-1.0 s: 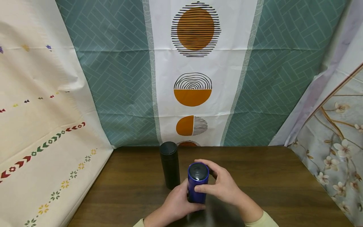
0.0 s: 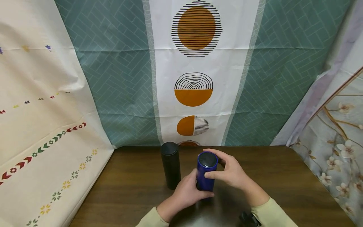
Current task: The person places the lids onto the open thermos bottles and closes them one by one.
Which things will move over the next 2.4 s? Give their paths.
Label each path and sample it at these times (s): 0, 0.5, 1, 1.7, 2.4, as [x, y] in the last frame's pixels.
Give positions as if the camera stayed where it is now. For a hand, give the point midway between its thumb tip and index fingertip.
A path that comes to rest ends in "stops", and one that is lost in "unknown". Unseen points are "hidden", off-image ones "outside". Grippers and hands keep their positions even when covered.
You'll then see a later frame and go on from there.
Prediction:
blue thermos bottle with lid: [206, 172] [210, 168] [213, 165] stops
left hand: [208, 183] [211, 176] [213, 173] stops
right hand: [203, 162] [207, 156] [211, 154] stops

